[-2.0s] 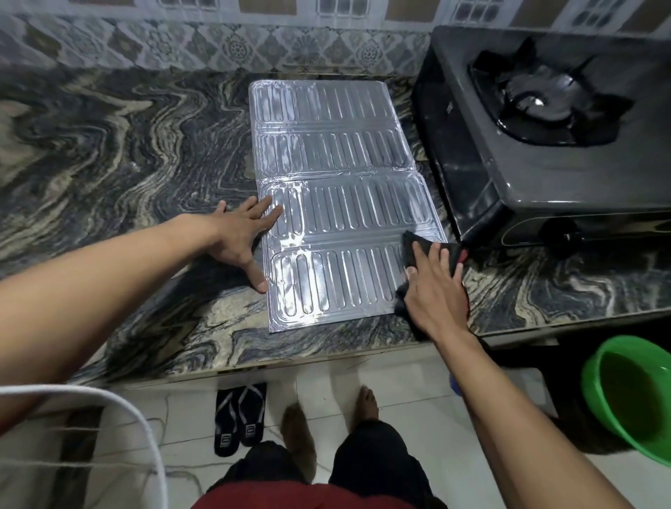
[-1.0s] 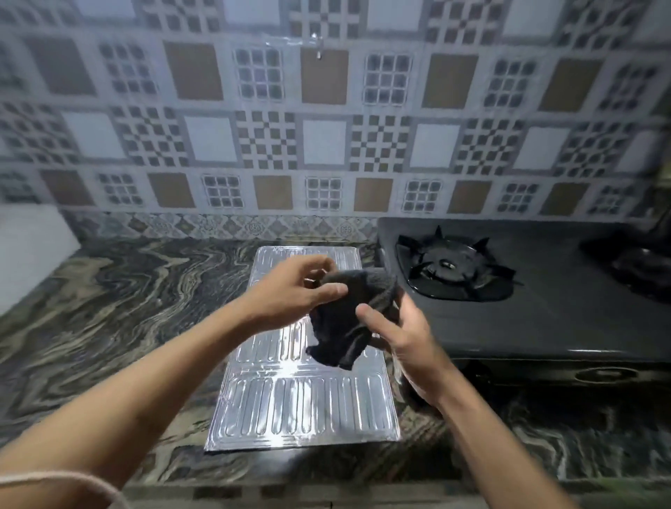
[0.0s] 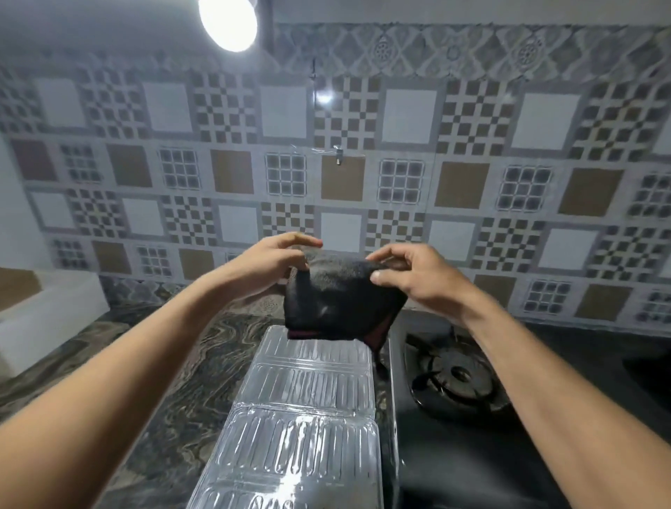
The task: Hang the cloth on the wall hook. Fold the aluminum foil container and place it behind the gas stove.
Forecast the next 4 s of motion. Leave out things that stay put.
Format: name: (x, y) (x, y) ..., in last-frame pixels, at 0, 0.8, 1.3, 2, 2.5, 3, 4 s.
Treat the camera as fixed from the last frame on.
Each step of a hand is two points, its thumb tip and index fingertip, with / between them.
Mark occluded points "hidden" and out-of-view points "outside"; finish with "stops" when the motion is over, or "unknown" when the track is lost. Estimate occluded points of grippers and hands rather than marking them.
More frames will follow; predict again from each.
dark cloth with red trim: (341, 299) (340, 190) (338, 180) stops
left hand: (307, 263)/(326, 246) (328, 161)/(330, 158) (328, 161)/(324, 161) (320, 168)/(324, 156) (295, 228)/(282, 218) (262, 403)/(233, 417) (264, 477)/(196, 466)
right hand: (372, 280)/(365, 265) (362, 165)/(350, 160) (354, 166)/(356, 168) (371, 173)/(356, 164) (329, 212)/(325, 191) (282, 353)/(269, 327) (282, 417)/(225, 405)

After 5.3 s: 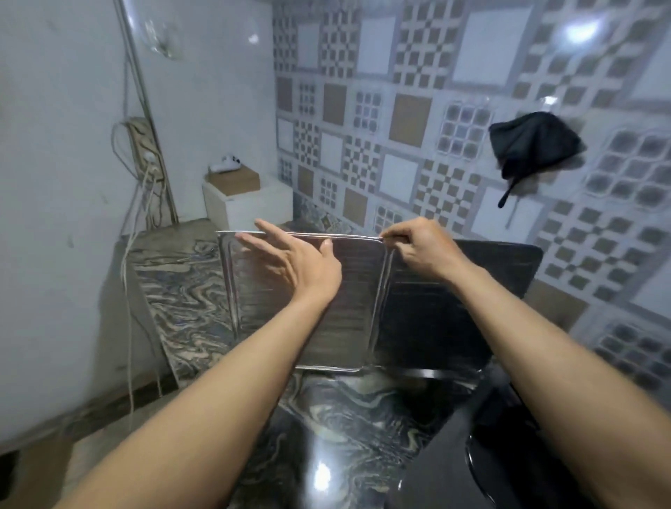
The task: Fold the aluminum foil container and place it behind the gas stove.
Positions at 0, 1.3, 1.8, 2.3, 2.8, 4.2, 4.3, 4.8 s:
ribbed aluminum foil sheet: (380, 306) (437, 280) (496, 309) (577, 321) (633, 348) outside outside outside
left hand: (326, 241)/(259, 225) (357, 260)/(361, 244) (392, 277)/(439, 245) (449, 279)/(497, 253) (509, 301)/(533, 278) (536, 311)/(562, 259) (537, 311)/(559, 263) (535, 314)/(568, 274)
right hand: (397, 239)/(382, 236) (464, 237)/(438, 212) (491, 255)/(465, 226) (596, 280)/(555, 248) (619, 298)/(596, 253) outside outside (579, 309)/(590, 260)

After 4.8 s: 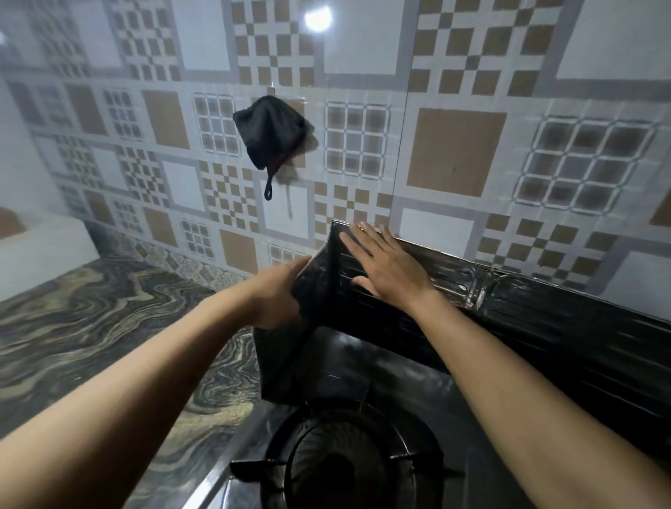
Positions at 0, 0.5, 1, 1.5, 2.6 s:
ribbed aluminum foil sheet: (435, 310) (429, 310) (423, 304) (435, 307) (425, 299)
left hand: (289, 307)/(319, 255) (281, 302)/(294, 283) (268, 308)/(296, 239) (286, 306)/(303, 258) (439, 312)/(442, 262)
right hand: (354, 283)/(346, 234) (329, 248)/(316, 228) (315, 282)/(319, 221) (336, 289)/(336, 227) (517, 331)/(514, 276)

